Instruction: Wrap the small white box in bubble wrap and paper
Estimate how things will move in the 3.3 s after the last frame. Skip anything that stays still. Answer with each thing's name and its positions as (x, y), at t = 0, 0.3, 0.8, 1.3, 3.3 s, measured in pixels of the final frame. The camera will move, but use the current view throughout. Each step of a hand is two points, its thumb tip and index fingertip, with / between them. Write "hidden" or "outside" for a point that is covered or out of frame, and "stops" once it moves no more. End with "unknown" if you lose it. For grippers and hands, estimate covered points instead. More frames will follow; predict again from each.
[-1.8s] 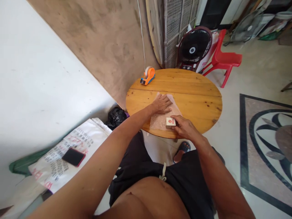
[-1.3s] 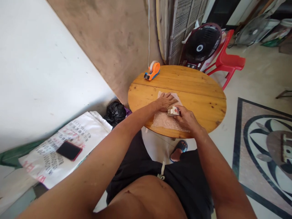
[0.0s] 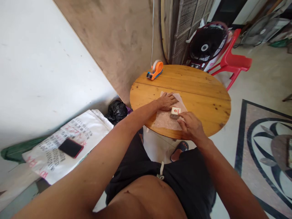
small white box with red logo: (176, 113) (174, 111) (173, 108) stops
translucent bubble wrap sheet: (171, 116) (171, 116) (171, 116) (171, 110) (171, 104)
left hand: (175, 107)/(178, 102) (175, 106)/(177, 103) (175, 105)/(177, 101) (174, 105)/(177, 101) (172, 98)/(171, 101)
right hand: (178, 119)/(177, 114) (176, 113)/(173, 107) (174, 113)/(172, 108) (174, 129)/(173, 127) (177, 106)/(175, 105)

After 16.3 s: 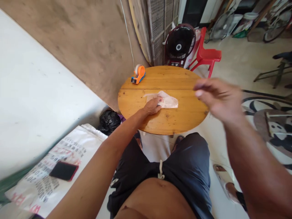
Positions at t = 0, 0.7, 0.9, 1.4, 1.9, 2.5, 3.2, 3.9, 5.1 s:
left hand: (160, 107)/(162, 100) (160, 107)/(163, 98) (160, 107)/(163, 99) (160, 108)/(162, 99) (160, 108)/(162, 99) (161, 107)/(163, 98) (160, 107)/(162, 100) (162, 107)/(162, 100) (160, 96)/(158, 94)
right hand: (190, 95)/(189, 90) (162, 94)/(157, 93) (167, 95)/(164, 91) (173, 94)/(173, 92) unknown

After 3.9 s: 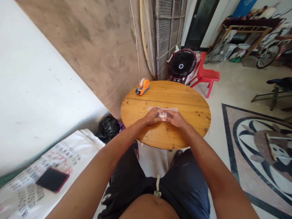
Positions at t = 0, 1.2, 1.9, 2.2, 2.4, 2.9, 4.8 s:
left hand: (163, 119)/(163, 112) (161, 109)/(160, 106) (163, 115)/(164, 109) (162, 115)/(164, 108) (162, 115)/(164, 108) (163, 109)/(164, 110) (164, 110)/(169, 107)
right hand: (164, 118)/(163, 110) (164, 109)/(164, 111) (169, 117)/(169, 108) (172, 115)/(176, 108) (174, 112)/(179, 118) (172, 111)/(177, 110) unknown

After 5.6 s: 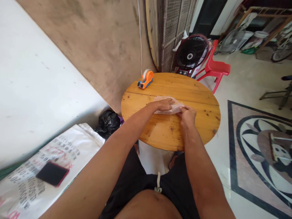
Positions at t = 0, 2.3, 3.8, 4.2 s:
translucent bubble wrap sheet: (171, 106) (163, 106) stops
right hand: (179, 107)/(182, 107) (168, 111)/(168, 103) (166, 113)/(165, 107) (166, 112)/(165, 107)

